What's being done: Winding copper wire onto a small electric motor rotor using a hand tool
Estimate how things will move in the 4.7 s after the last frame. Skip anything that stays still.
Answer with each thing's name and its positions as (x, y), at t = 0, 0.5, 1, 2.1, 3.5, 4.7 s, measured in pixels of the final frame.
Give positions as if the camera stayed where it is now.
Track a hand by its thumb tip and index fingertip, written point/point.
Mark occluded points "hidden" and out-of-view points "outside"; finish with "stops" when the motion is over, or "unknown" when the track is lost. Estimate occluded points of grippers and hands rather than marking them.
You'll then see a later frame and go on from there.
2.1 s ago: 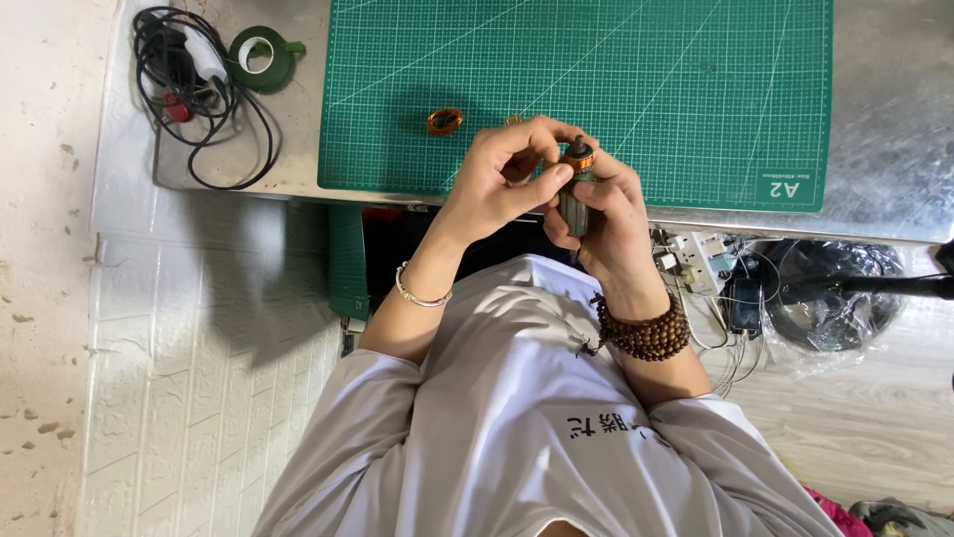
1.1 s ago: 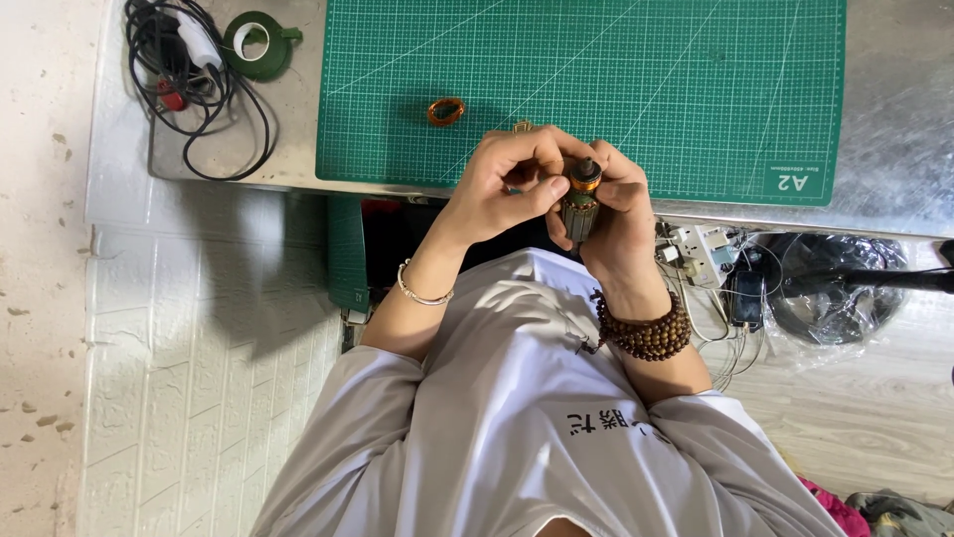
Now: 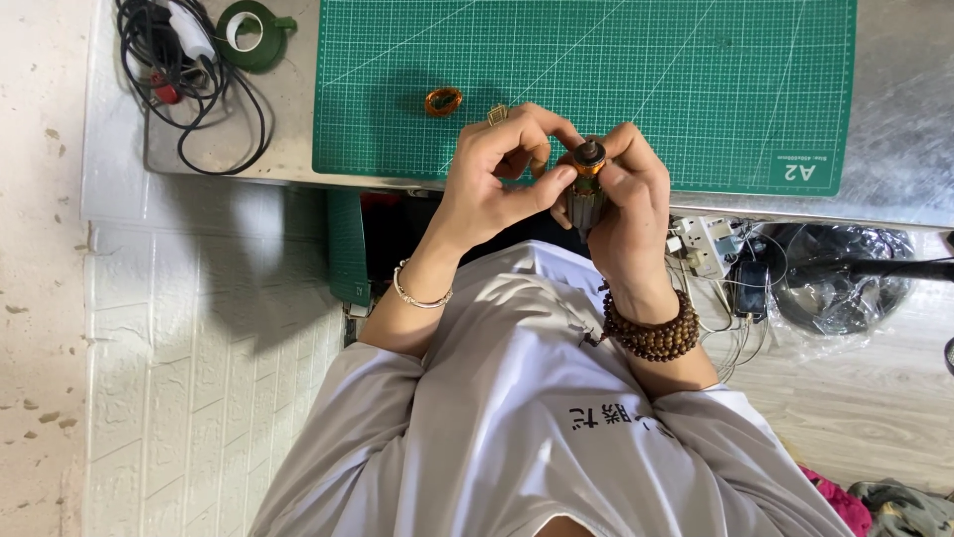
small motor rotor with copper commutator: (586, 186) (591, 192) (591, 191) (606, 167) (595, 170) (583, 180)
left hand: (575, 172)/(540, 178) (583, 176)/(550, 178) (586, 175)/(553, 179) (528, 161)/(547, 164) (574, 172)/(606, 124) (580, 185)/(599, 150)
right hand: (605, 171)/(590, 173) (614, 166)/(596, 175) (607, 171)/(598, 177) (583, 159)/(578, 170) (560, 169)/(588, 164) (576, 169)/(583, 167)

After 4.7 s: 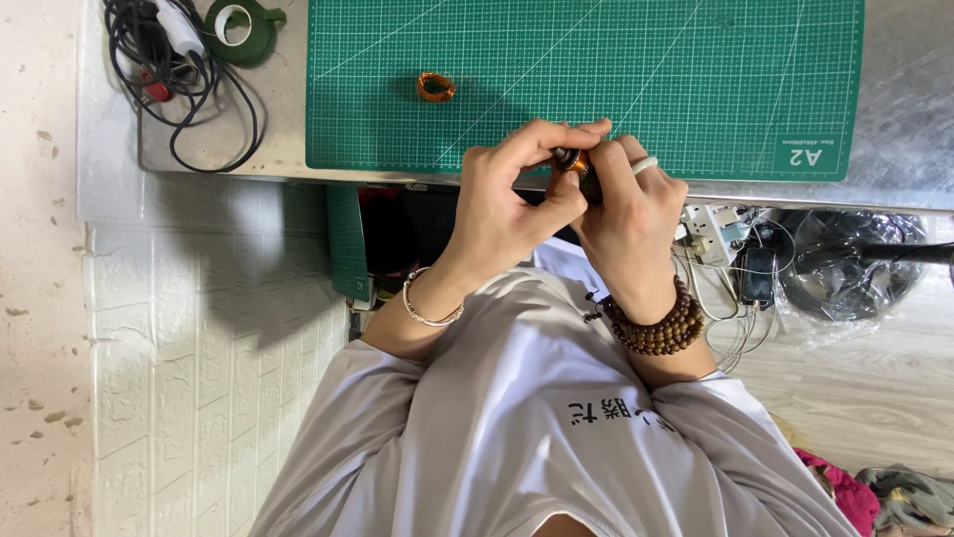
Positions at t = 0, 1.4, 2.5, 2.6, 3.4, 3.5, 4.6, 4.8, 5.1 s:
small motor rotor with copper commutator: (583, 173) (582, 175) (611, 162) (616, 156) (596, 173) (596, 174) (598, 184) stops
left hand: (579, 179)/(598, 142) (569, 184)/(577, 149) (545, 156)/(541, 197) (535, 150)/(533, 193) (570, 158)/(559, 169) (569, 159)/(554, 173) (574, 163)/(554, 181) stops
right hand: (575, 161)/(583, 159) (554, 176)/(579, 173) (574, 159)/(594, 173) (581, 152)/(595, 168) (592, 156)/(580, 173) (601, 166)/(579, 172) (613, 181)/(578, 175) stops

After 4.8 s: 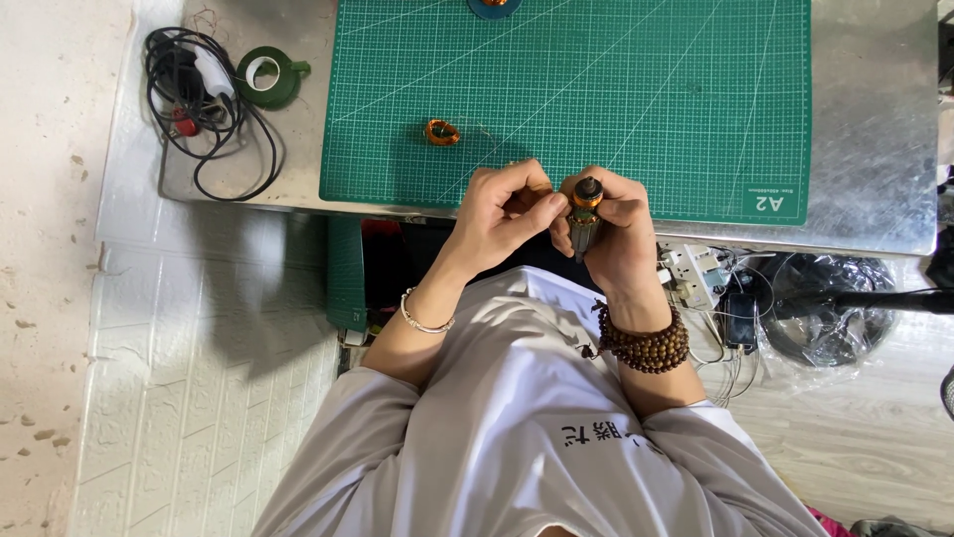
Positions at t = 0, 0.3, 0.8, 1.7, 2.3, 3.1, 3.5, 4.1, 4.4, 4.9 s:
small motor rotor with copper commutator: (584, 218) (585, 219) (570, 233) (551, 186) (576, 198) (576, 208) (579, 208) (578, 211) (571, 224) (571, 236)
left hand: (564, 199)/(545, 215) (564, 200)/(545, 213) (555, 223)/(535, 214) (559, 173)/(523, 184) (562, 186)/(549, 192) (564, 189)/(554, 195) (575, 191)/(561, 195) (571, 195)/(556, 200) (563, 199)/(545, 204) (559, 207)/(543, 212)
right hand: (598, 214)/(567, 210) (602, 215)/(564, 212) (594, 220)/(552, 228) (569, 194)/(544, 160) (587, 189)/(559, 184) (592, 205)/(549, 188) (592, 209)/(545, 182) (592, 208)/(546, 193) (596, 202)/(538, 182) (591, 208)/(545, 207)

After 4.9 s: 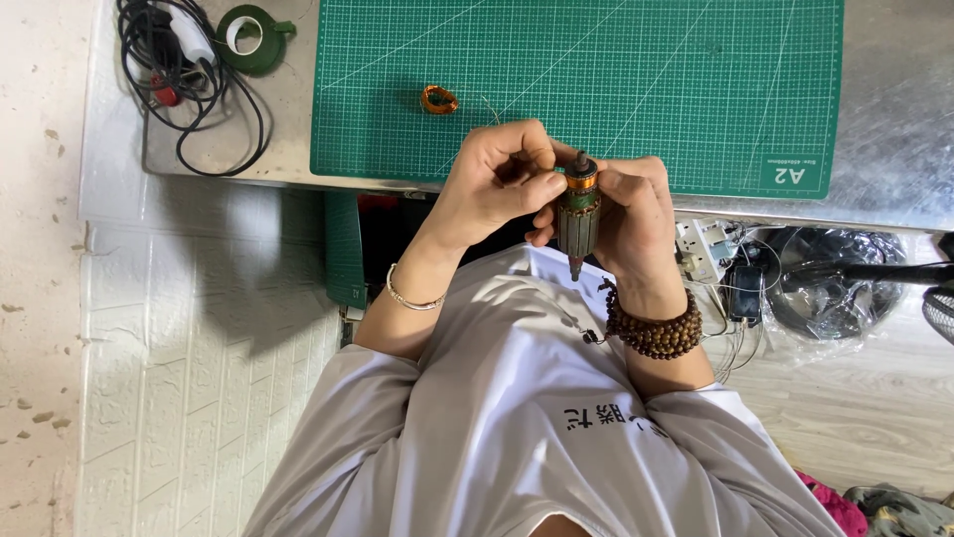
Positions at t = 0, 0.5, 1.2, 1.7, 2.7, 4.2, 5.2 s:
small motor rotor with copper commutator: (578, 213) (582, 219) (582, 214) (574, 205) (579, 184) (574, 198) (582, 176)
left hand: (566, 182)/(548, 187) (572, 192)/(551, 197) (575, 187)/(558, 194) (568, 184)/(551, 190) (567, 164)/(543, 191) (573, 171)/(550, 179) (566, 158)/(569, 179)
right hand: (600, 182)/(550, 182) (605, 187)/(556, 195) (584, 193)/(548, 188) (567, 187)/(546, 209) (585, 175)/(557, 173) (596, 182)/(539, 173) (599, 158)/(573, 159)

